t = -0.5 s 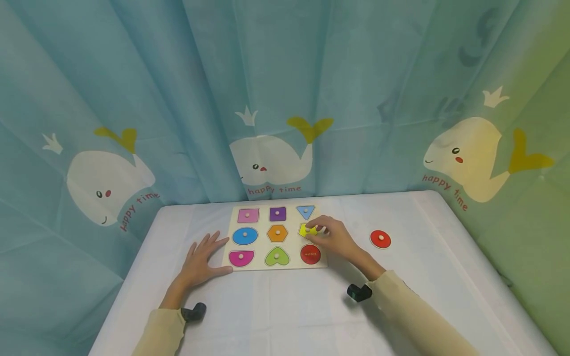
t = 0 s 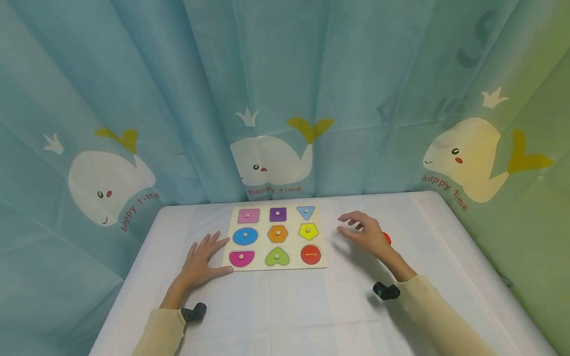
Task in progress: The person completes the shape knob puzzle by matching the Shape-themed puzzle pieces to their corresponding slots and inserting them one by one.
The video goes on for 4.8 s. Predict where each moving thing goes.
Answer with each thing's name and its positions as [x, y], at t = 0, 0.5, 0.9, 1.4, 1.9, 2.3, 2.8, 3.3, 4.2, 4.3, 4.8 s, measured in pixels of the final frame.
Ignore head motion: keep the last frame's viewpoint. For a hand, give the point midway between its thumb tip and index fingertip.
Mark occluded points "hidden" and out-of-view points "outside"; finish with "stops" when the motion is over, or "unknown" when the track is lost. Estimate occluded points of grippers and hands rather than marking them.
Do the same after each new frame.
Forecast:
red circle puzzle piece with knob: [383, 239] [383, 239] [383, 239] [380, 239] [380, 239] [380, 239] [380, 239] [374, 235] [343, 231] [341, 232] [324, 240]
right hand: [339, 225] [369, 223] [382, 230] [381, 238] [381, 239] [382, 239] [382, 239] [376, 235] [343, 231] [341, 232] [324, 241]

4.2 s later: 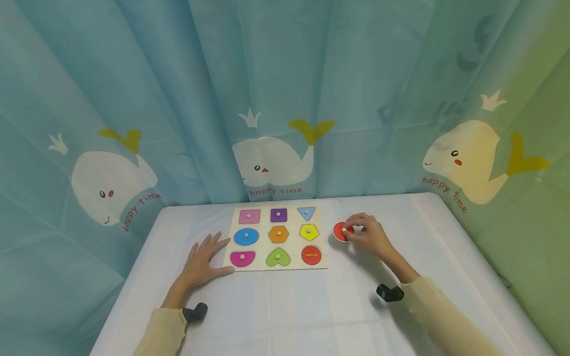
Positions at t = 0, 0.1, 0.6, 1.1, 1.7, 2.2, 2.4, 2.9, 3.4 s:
red circle puzzle piece with knob: [344, 231] [341, 232] [325, 241] [314, 250] [312, 255] [311, 255] [312, 255] [311, 255] hidden
right hand: [344, 232] [342, 233] [325, 242] [315, 251] [311, 256] stops

